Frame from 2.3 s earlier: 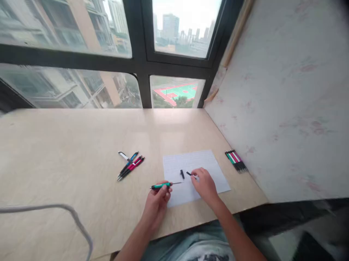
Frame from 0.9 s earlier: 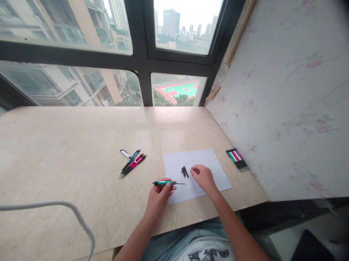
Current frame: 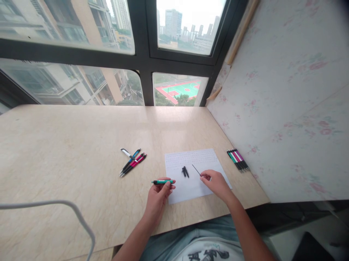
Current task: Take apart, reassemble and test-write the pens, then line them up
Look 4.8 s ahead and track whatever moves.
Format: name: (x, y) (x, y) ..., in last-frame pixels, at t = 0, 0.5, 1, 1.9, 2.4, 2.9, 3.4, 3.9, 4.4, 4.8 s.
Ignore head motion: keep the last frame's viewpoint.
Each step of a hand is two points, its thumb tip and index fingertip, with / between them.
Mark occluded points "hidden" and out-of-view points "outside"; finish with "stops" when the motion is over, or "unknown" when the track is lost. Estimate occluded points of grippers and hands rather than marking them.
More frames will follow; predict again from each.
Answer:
green pen barrel: (164, 182) (165, 182) (166, 182) (167, 185) (167, 185) (168, 185) (170, 185) (169, 182) (194, 171) (194, 171)
thin ink refill: (197, 171) (189, 173) stops
left hand: (170, 182)/(169, 180) (171, 183)/(169, 180) (174, 186)/(171, 184) (174, 187)/(172, 184) (174, 186)/(171, 184) (174, 187)/(172, 186) (175, 189)/(175, 187) (174, 187)/(174, 187) (175, 188)/(176, 189) (175, 189)/(177, 191)
right hand: (202, 178)/(200, 179) (190, 178)/(188, 180) (178, 182)/(176, 187) (191, 174)/(192, 178) (193, 172)/(189, 172) (182, 181)/(179, 185) (177, 187)/(175, 190) (175, 191)/(174, 190) (200, 177)/(199, 178) (191, 185)/(190, 193)

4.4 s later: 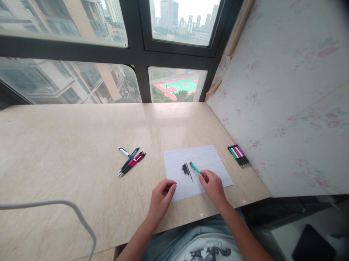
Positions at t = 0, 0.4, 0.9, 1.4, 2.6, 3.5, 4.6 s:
green pen barrel: (195, 168) (195, 169) (195, 169) (194, 169) (169, 182) (169, 180) (167, 180)
left hand: (176, 187)/(176, 187) (176, 187)/(178, 189) (180, 190)/(182, 195) (179, 191)/(182, 194) (173, 183)/(173, 180) (170, 181)/(172, 176) (168, 180)/(170, 178)
right hand: (201, 175)/(200, 175) (192, 183)/(191, 191) (180, 196)/(183, 207) (201, 174)/(201, 172) (198, 174)/(194, 173) (193, 171)/(190, 171) (182, 183)/(179, 184)

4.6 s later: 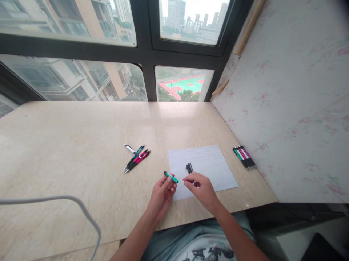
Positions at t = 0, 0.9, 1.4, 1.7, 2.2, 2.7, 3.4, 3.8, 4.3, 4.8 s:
green pen barrel: (171, 178) (173, 178) (172, 178) (172, 178) (170, 177) (164, 174) (170, 177) (170, 176) (165, 175) (165, 175)
thin ink refill: (193, 168) (193, 168) (193, 168) (194, 171) (195, 167) (186, 177) (182, 181) (183, 179) (177, 178) (177, 177)
left hand: (172, 178)/(174, 176) (174, 180)/(176, 178) (174, 179)/(175, 177) (175, 180)/(175, 178) (172, 179)/(173, 176) (166, 176)/(166, 174) (172, 179)/(172, 176) (172, 178)/(172, 177) (168, 177)/(168, 174) (168, 176)/(168, 174)
right hand: (186, 182)/(183, 183) (184, 183)/(181, 184) (199, 178)/(198, 178) (198, 179)/(199, 180) (199, 176)/(199, 180) (199, 179)/(195, 180) (192, 184)/(189, 187) (197, 175)/(190, 178) (196, 172)/(190, 166) (197, 172)/(196, 171)

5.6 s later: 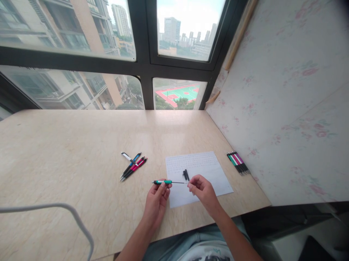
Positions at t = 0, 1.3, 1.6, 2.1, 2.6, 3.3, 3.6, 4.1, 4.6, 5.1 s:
black tapered pen front section: (188, 175) (188, 173) (189, 172) (194, 175) (189, 180) (180, 184) (180, 185) stops
left hand: (166, 184)/(165, 181) (168, 185)/(167, 183) (168, 186)/(167, 183) (165, 184)/(164, 182) (164, 183)/(162, 181) (169, 186)/(168, 183) (170, 186)/(169, 183) stops
right hand: (188, 185)/(191, 186) (192, 179)/(192, 179) (195, 176)/(194, 178) (200, 177)/(198, 176) (196, 181)/(193, 181) (187, 188)/(184, 187) (187, 187)/(184, 187) (188, 183)/(189, 196) (188, 184)/(188, 196) (185, 186)/(186, 194)

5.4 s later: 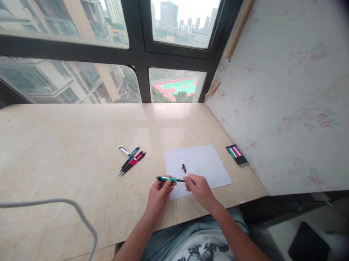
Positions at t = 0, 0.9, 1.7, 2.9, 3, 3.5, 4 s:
green pen barrel: (167, 179) (168, 180) (169, 181) (158, 176) (158, 176) (166, 179) (166, 179)
black tapered pen front section: (181, 181) (181, 181) (181, 182) (173, 175) (173, 175) hidden hidden
black pen grip sleeve: (185, 170) (185, 170) (185, 170) (188, 176) (187, 175) (180, 178) (179, 181)
left hand: (171, 181)/(171, 178) (172, 182)/(172, 178) (172, 183)/(172, 180) (162, 177)/(162, 176) (162, 177)/(162, 176) (170, 180)/(169, 177) (171, 180)/(170, 177)
right hand: (186, 177)/(187, 190) (185, 180)/(185, 186) (184, 180)/(186, 192) (194, 177)/(191, 176) (192, 178)/(189, 176) (186, 180)/(182, 179) (183, 181)/(179, 181)

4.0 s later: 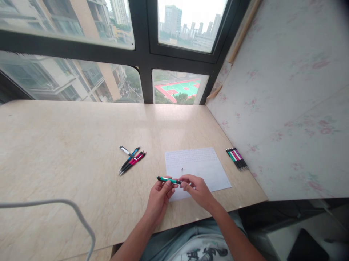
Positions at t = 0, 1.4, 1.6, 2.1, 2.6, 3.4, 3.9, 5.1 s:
green pen barrel: (167, 180) (161, 177) (161, 177) (164, 178) (163, 177) (169, 180) (201, 163) (202, 164)
black pen grip sleeve: (179, 182) (176, 177) (176, 176) (180, 179) (178, 177) (182, 188) (192, 173) (194, 174)
small metal pen tip: (182, 170) (182, 177) (182, 176) (186, 179) (184, 177) (187, 194) (187, 177) (190, 178)
left hand: (171, 181)/(171, 178) (166, 179)/(165, 175) (166, 178)/(165, 176) (170, 180)/(168, 177) (168, 178)/(166, 176) (175, 184)/(173, 183) (172, 181)/(173, 181) (177, 190)/(181, 189)
right hand: (183, 182)/(180, 182) (183, 179)/(182, 177) (183, 178)/(182, 177) (186, 173)/(184, 173) (184, 177)/(184, 185) (177, 190)/(177, 190) (192, 171)/(190, 171) (196, 170)/(209, 157)

